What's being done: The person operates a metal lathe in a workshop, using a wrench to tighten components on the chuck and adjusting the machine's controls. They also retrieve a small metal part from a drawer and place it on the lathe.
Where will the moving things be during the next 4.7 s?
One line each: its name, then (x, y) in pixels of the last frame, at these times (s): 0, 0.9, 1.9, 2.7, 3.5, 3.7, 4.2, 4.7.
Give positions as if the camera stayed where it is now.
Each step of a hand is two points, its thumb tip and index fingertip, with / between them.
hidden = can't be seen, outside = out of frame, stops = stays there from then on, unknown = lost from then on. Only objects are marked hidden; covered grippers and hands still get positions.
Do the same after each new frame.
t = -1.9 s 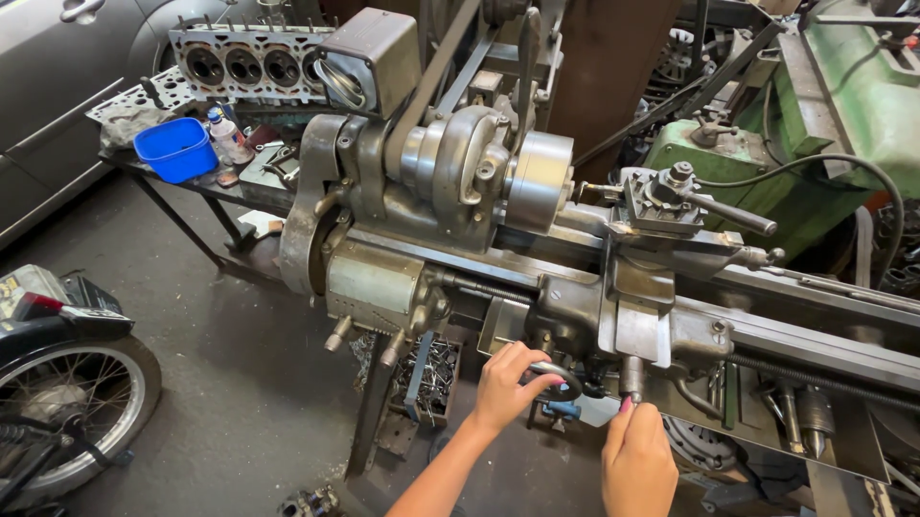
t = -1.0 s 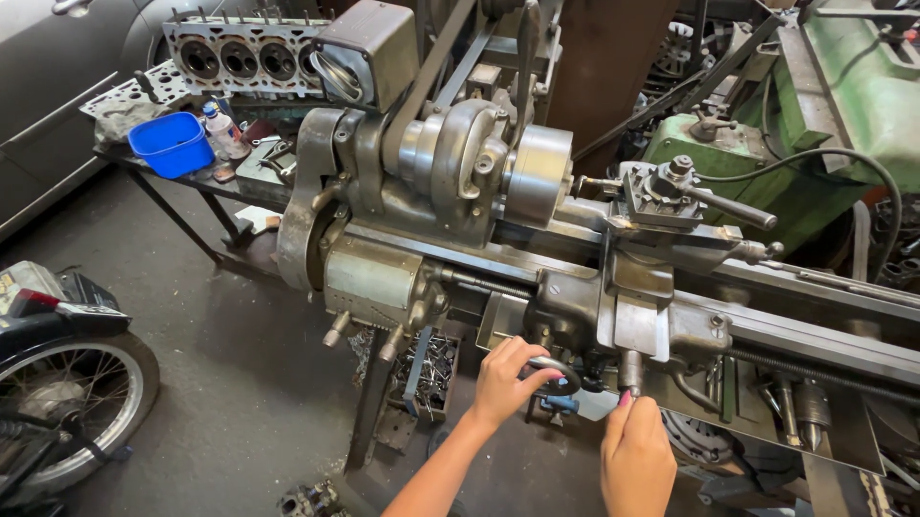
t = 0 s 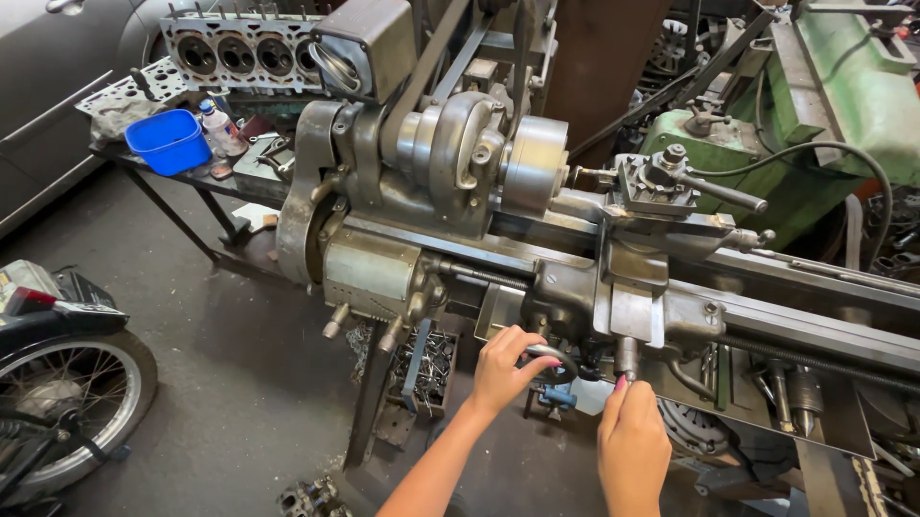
right hand: (618, 389)/(627, 414) (617, 389)/(633, 390) (617, 386)/(626, 410) stops

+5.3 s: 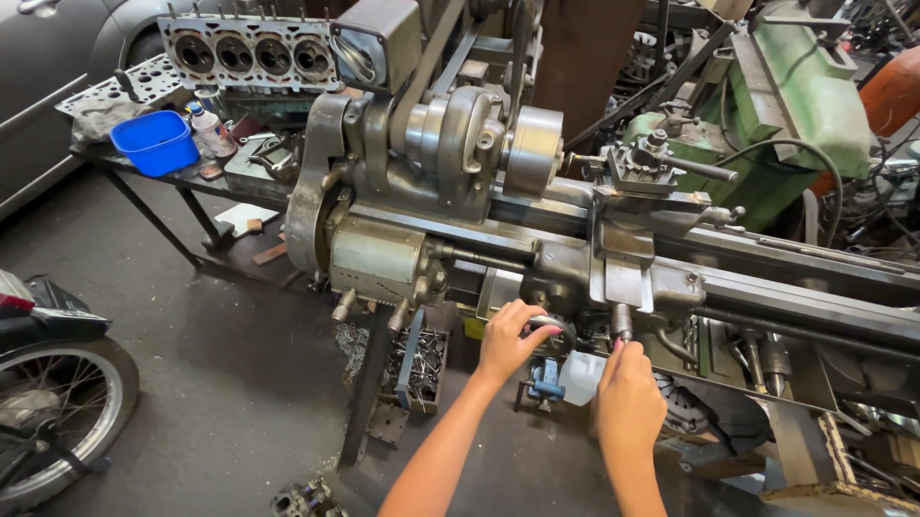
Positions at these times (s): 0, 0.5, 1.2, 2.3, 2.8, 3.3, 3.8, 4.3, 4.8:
left hand: (557, 329)/(544, 320) (557, 329)/(544, 321) (558, 330)/(545, 321) (556, 330)/(544, 321) (556, 330)/(544, 321) (556, 329)/(544, 320) (561, 330)/(547, 318) (566, 333)/(553, 319) (569, 341)/(575, 346)
right hand: (618, 347)/(625, 369) (617, 349)/(625, 369) (618, 349)/(625, 370) (617, 349)/(624, 369) (617, 349)/(624, 369) (637, 352)/(640, 377) (618, 364)/(626, 383) (617, 365)/(624, 385) (600, 366)/(611, 379)

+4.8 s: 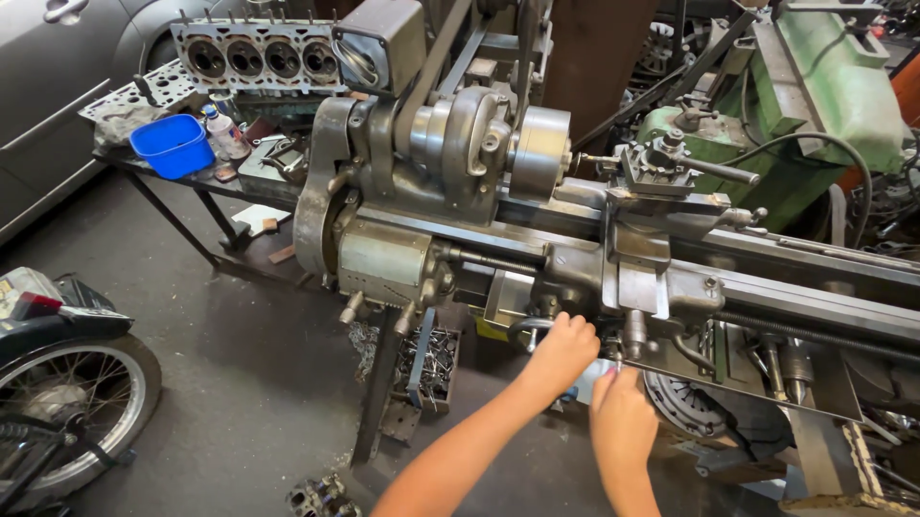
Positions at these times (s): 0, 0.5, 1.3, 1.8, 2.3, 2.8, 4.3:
metal carriage handwheel: (543, 335) (545, 335) (564, 337) (563, 339) (566, 344) (574, 347) (611, 354)
small cross-slide crank handle: (628, 355) (641, 352) (655, 344) stops
left hand: (578, 347)/(583, 352) (573, 354)/(585, 344) (573, 361)/(581, 328) (549, 359)/(532, 311) (539, 342)/(546, 305) (541, 335)/(546, 309) (583, 327)/(590, 304)
right hand: (609, 373)/(620, 387) (648, 373)/(652, 388) (590, 395)/(610, 415) (583, 356)/(593, 371) (528, 360)/(531, 367) (593, 380)/(597, 394) (634, 371)/(637, 392)

